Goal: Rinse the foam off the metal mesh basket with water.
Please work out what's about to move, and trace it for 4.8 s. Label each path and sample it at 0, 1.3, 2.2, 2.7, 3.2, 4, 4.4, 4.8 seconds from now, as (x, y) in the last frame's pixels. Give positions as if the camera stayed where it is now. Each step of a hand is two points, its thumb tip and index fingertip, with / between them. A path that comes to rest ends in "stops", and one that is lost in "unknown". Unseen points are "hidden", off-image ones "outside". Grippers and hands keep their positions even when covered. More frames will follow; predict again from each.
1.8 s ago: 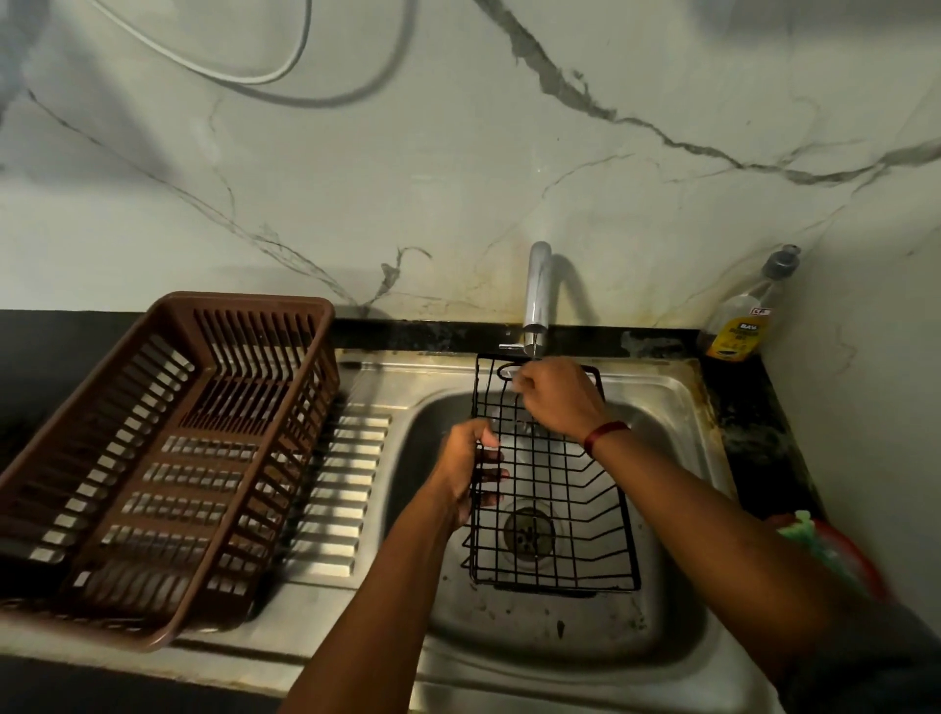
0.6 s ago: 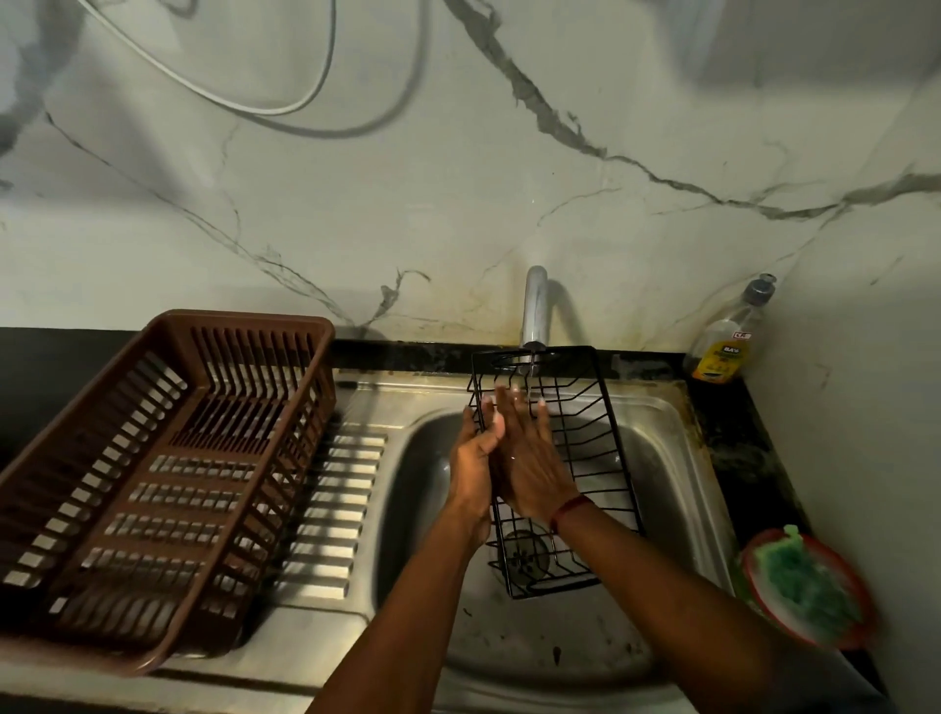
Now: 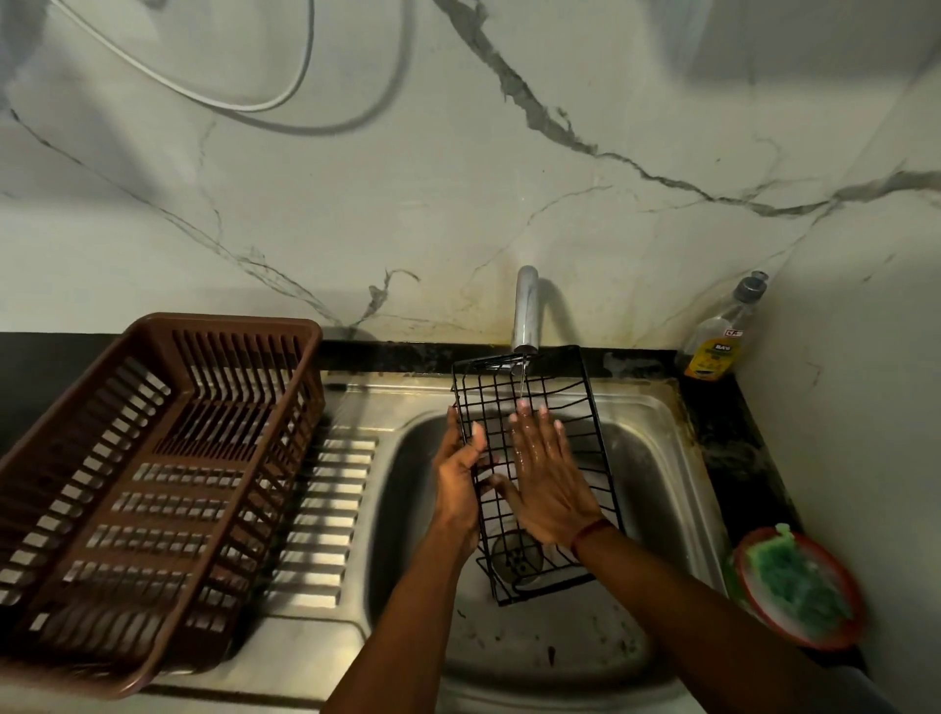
black wire mesh basket: (535, 474) (533, 487) (530, 494) (528, 496) (507, 467) (484, 510) (482, 497) (487, 481)
left hand: (490, 418)/(470, 418) (436, 411)/(417, 417) (437, 462)/(456, 450) (439, 508)/(446, 463) (424, 501)/(429, 455) (407, 494)/(413, 493) (417, 442)/(421, 455) (432, 419)/(433, 435)
right hand: (493, 473)/(516, 419) (483, 448)/(517, 451) (513, 437)/(527, 429) (513, 440)/(556, 437) (499, 416)/(547, 414) (532, 392)/(525, 386) (533, 391)/(508, 362) (515, 404)/(493, 359)

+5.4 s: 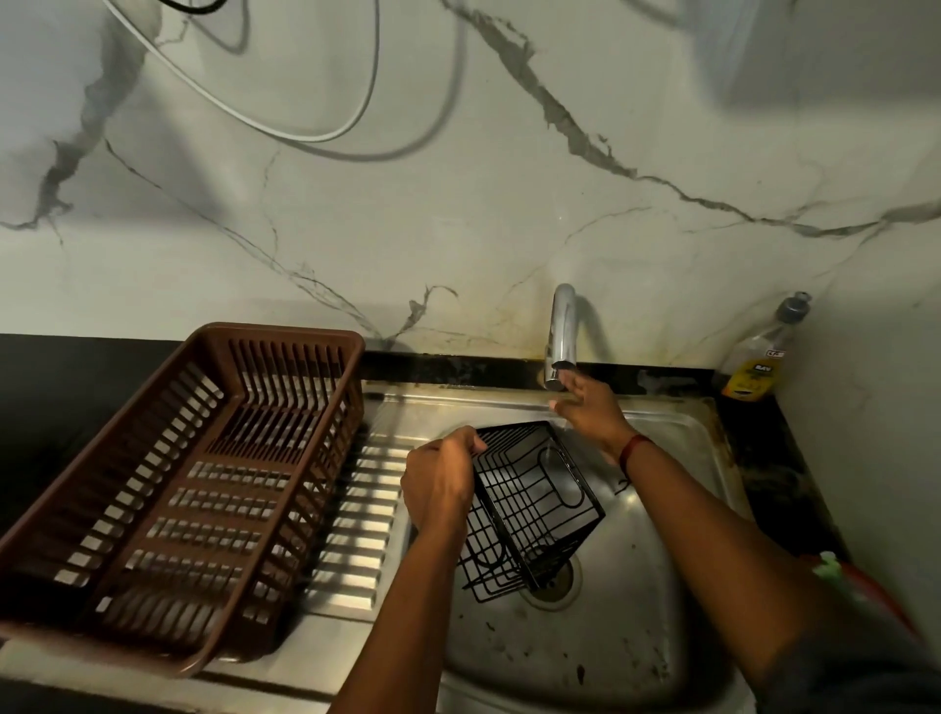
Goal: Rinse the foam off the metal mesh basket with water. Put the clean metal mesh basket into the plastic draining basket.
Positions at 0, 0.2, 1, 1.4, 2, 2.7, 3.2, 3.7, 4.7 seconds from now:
black wire mesh basket: (526, 508) (527, 518) (504, 529) (445, 527) (444, 558) (476, 551) (486, 512) (454, 493) (160, 478)
left hand: (478, 436)/(480, 455) (479, 447)/(480, 467) (436, 527)/(437, 518) (376, 552)/(396, 536) (380, 586)/(394, 574) (457, 511)/(472, 498) (428, 478)/(449, 462) (402, 454)/(374, 409) (123, 410)/(167, 399)
right hand: (555, 409)/(556, 386) (569, 426)/(567, 419) (578, 530)/(544, 521) (501, 550)/(492, 521) (488, 588)/(501, 556) (412, 624)/(498, 548) (573, 528)/(511, 539) (536, 505)/(511, 491) (137, 469)/(231, 444)

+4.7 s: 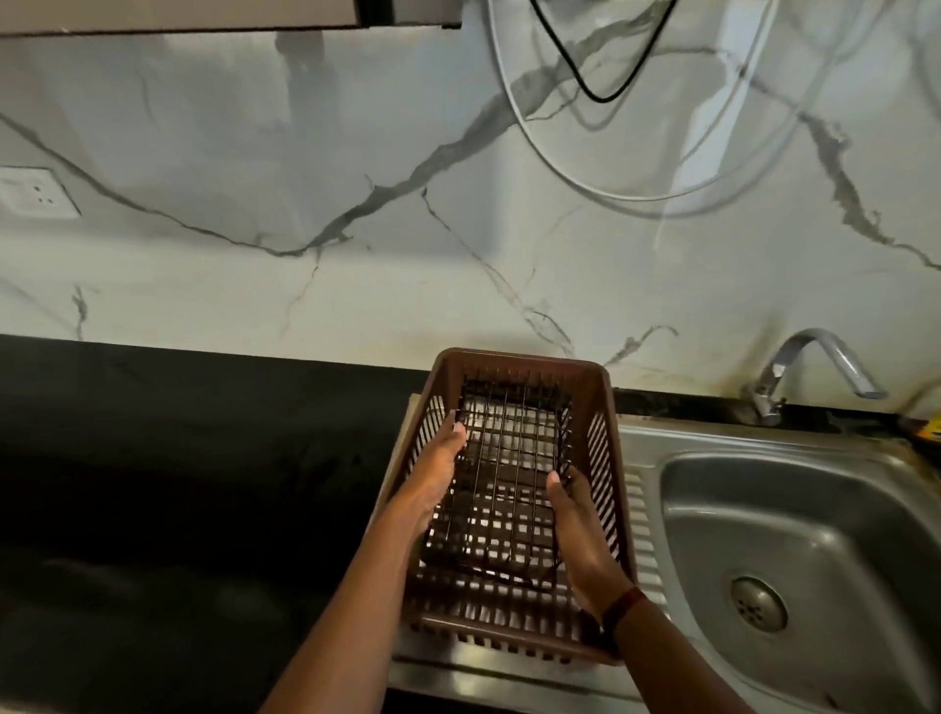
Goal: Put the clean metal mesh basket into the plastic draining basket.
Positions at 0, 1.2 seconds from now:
black wire mesh basket: (504, 483) (500, 504)
left hand: (467, 418)/(465, 413) (459, 455)/(454, 438)
right hand: (547, 467)/(559, 455) (535, 483)/(559, 468)

